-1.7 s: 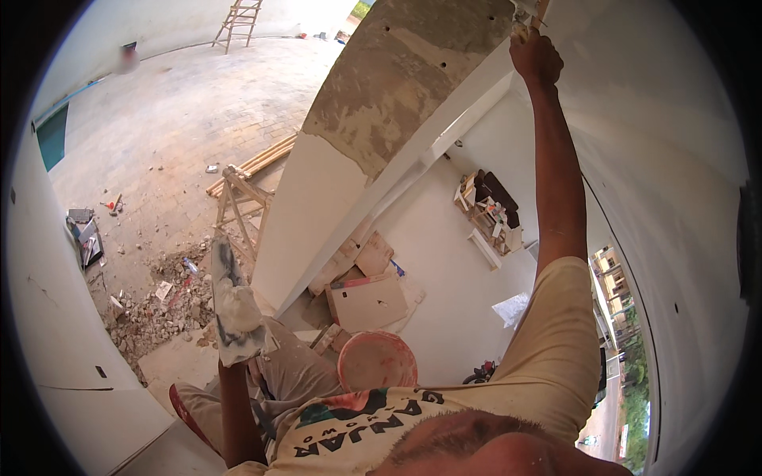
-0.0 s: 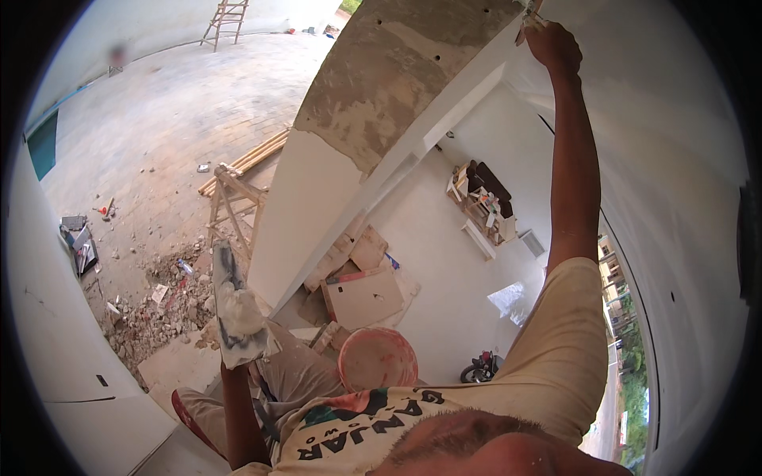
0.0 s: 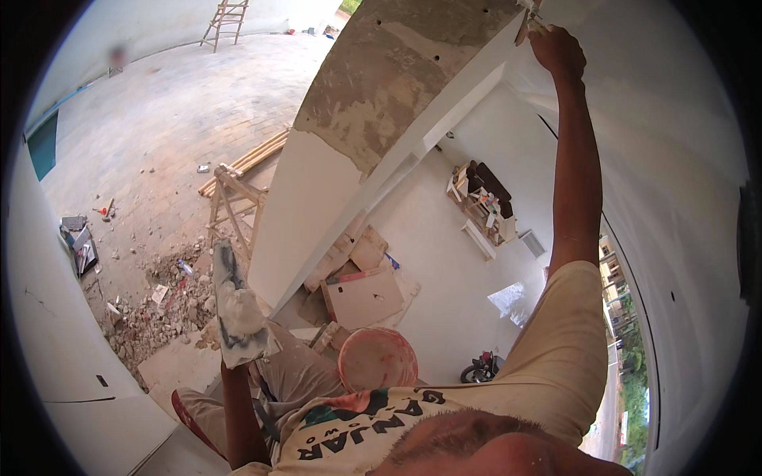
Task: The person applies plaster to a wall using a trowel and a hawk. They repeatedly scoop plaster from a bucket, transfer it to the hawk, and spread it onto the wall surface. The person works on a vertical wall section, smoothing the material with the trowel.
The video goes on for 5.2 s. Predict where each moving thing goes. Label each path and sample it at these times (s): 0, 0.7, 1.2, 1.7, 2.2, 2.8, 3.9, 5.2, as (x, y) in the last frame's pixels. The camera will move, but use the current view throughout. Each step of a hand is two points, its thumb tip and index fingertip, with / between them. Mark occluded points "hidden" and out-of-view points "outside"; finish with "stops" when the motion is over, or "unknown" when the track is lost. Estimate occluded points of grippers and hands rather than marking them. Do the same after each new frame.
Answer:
pointed trowel with wooden handle: (531, 12) (530, 12) (558, 11) outside outside outside outside outside
right hand: (531, 33)/(548, 34) (531, 40)/(546, 39) (552, 44)/(572, 36) (488, 19)/(503, 12) (487, 4)/outside (498, 3)/outside (520, 23)/(538, 15) outside

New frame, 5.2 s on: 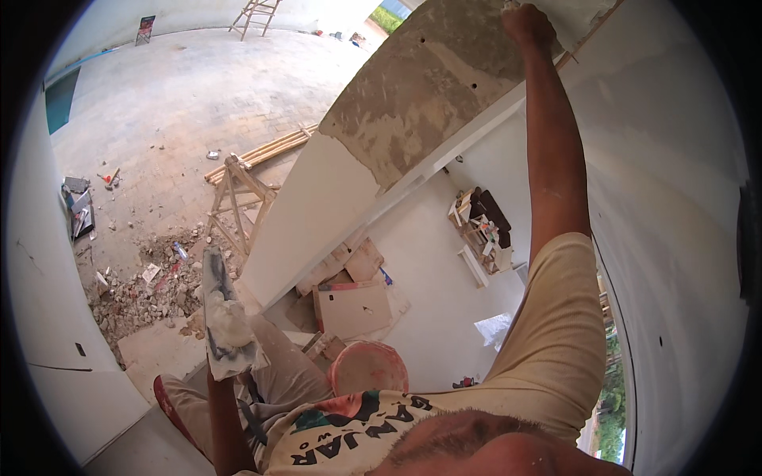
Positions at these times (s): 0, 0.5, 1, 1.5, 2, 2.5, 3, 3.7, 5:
plaster-covered flat hawk: (227, 318) (234, 299) (255, 254) (253, 231) (267, 233) (350, 130) (465, 9) (459, 12) (470, 15)
pointed trowel with wooden handle: (510, 5) (556, 19) (350, 227) (317, 274) (313, 227) (407, 122) (518, 6) (496, 22) (514, 22)
left hand: (217, 339)/(224, 319) (222, 316)/(233, 296) (271, 281)/(262, 237) (241, 250)/(257, 231) (259, 236)/(274, 217) (337, 133)/(351, 123) outside/(453, 2) outside outside
right hand: (508, 9)/(524, 17) (545, 41)/(569, 40) (382, 277)/(390, 254) (350, 300)/(352, 278) (344, 266)/(354, 243) (425, 169)/(439, 147) (522, 18)/(532, 19) (493, 37)/(510, 35) (519, 30)/(531, 33)

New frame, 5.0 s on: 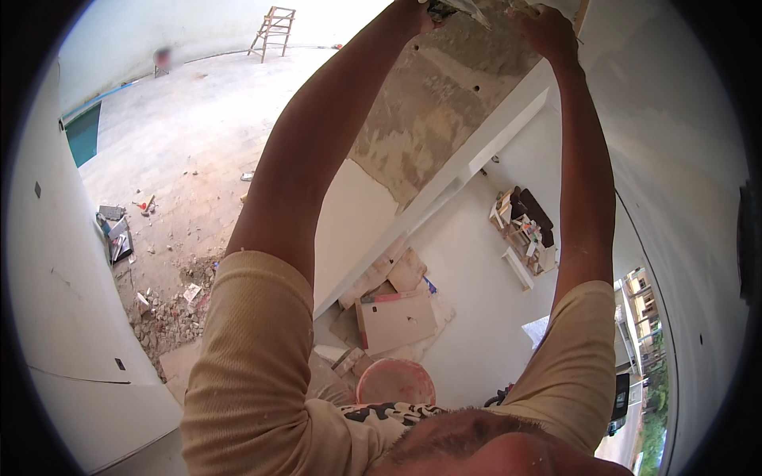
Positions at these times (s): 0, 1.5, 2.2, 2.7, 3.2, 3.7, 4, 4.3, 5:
plaster-covered flat hawk: (462, 10) (278, 202) (275, 233) (269, 239) (271, 239) (270, 246) (273, 247) (267, 248) (252, 260)
pointed trowel with wooden handle: (510, 8) outside (508, 8) outside outside outside outside outside (489, 2)
left hand: outside (262, 204)/(283, 188) (266, 252)/(275, 229) (247, 254)/(264, 237) (258, 253)/(269, 237) (250, 260)/(264, 246) (258, 267)/(269, 247) (249, 266)/(263, 250) (245, 274)/(249, 255)
right hand: (516, 16)/(530, 18) (501, 1)/outside (505, 27)/(525, 18) (499, 2)/outside (495, 4)/outside outside outside (503, 4)/(525, 8) (487, 21)/(503, 20)

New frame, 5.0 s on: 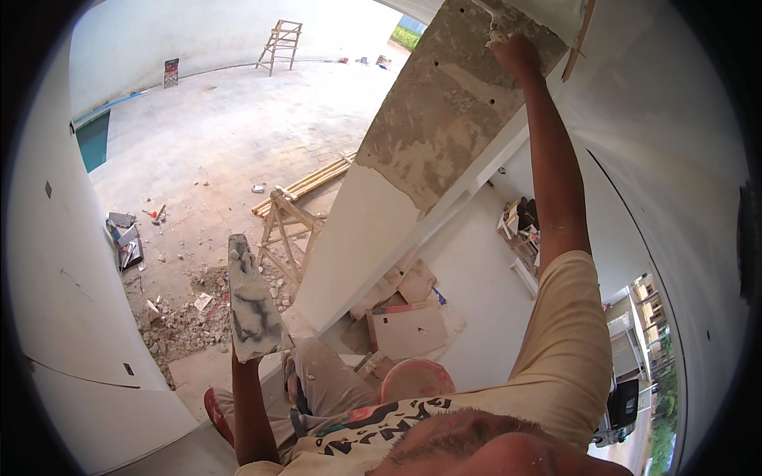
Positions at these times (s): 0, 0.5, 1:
right hand: (491, 44)/(508, 42) (497, 18)/(516, 19) (502, 8)/(515, 10)

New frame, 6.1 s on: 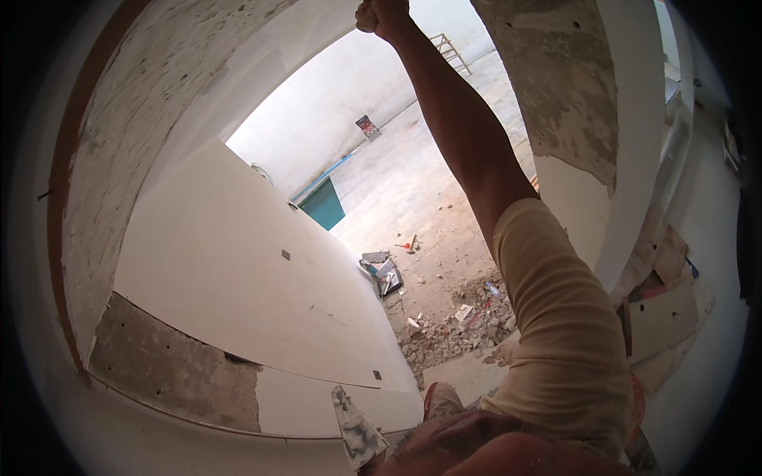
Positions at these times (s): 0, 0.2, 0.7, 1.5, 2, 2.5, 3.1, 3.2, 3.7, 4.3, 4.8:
plaster-covered flat hawk: hidden hidden hidden (396, 384) (362, 369) (383, 367) (408, 366) (401, 363) (391, 379) (407, 375) (399, 383)
pointed trowel with wooden handle: (364, 12) outside (320, 8) (393, 368) (433, 386) (430, 301) (426, 326) (435, 334) (452, 285) (454, 307) (464, 313)
right hand: (361, 4)/(367, 3) outside (292, 16)/(308, 11) (447, 391)/(439, 360) (484, 396)/(475, 366) (475, 356)/(478, 326) (463, 367)/(460, 347) (473, 372)/(471, 352) (493, 319)/(490, 295) (490, 339)/(490, 318) (488, 355)/(493, 333)

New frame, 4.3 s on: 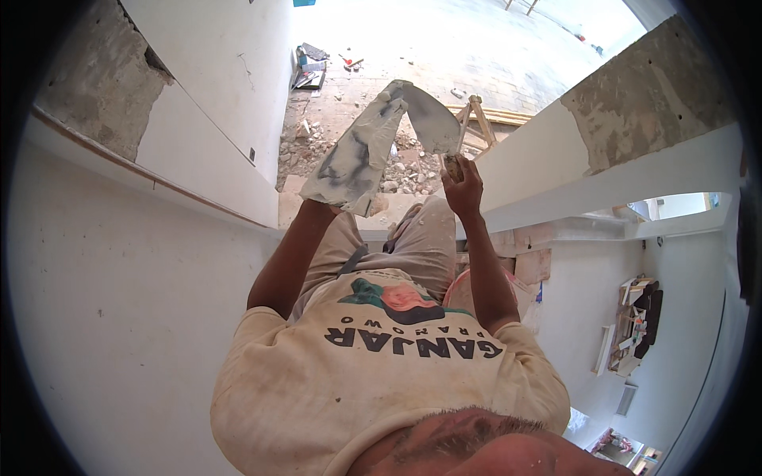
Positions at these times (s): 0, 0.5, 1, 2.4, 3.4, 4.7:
plaster-covered flat hawk: (357, 152) (364, 150) (360, 148) (357, 90) outside (398, 126)
pointed trowel with wooden handle: (435, 124) (434, 136) (422, 140) (388, 141) hidden hidden
left hand: (354, 175)/(354, 139) (356, 168)/(372, 136) (363, 174)/(364, 128) (349, 109)/(345, 109) outside (390, 136)/(400, 123)
right hand: (445, 172)/(457, 156) (428, 185)/(443, 171) (423, 192)/(436, 177) (392, 200)/(406, 177) unknown

